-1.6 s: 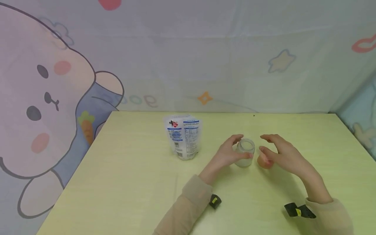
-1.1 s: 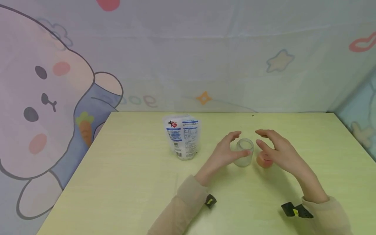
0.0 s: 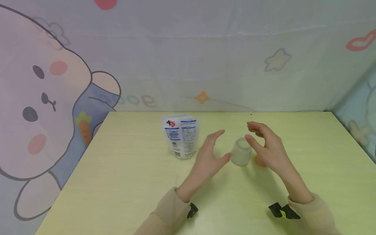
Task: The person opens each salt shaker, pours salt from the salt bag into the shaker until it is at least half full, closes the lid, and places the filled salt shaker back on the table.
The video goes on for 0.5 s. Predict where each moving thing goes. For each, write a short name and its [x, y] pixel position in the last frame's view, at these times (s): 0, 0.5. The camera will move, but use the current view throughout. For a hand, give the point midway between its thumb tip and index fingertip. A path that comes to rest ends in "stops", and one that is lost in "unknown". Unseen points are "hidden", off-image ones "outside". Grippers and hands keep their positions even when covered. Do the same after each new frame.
left hand: [224, 140] [208, 139]

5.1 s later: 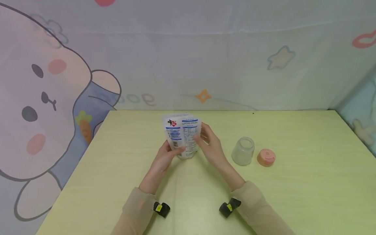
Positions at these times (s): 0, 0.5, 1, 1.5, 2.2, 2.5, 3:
left hand: [181, 140] [184, 141] [185, 141] [184, 144] [186, 147] stops
right hand: [194, 128] [195, 128] [194, 129] [192, 132] [193, 134] [194, 134] [197, 135]

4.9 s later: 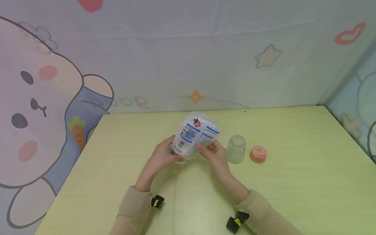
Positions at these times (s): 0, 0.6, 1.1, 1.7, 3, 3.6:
white and blue salt bag: [193, 137] [195, 136] [200, 134] [203, 132] [206, 130] [208, 129]
left hand: [183, 148] [183, 147] [185, 145] [186, 143] [188, 138] [190, 136]
right hand: [197, 140] [199, 138] [203, 135] [206, 134] [211, 132] [213, 131]

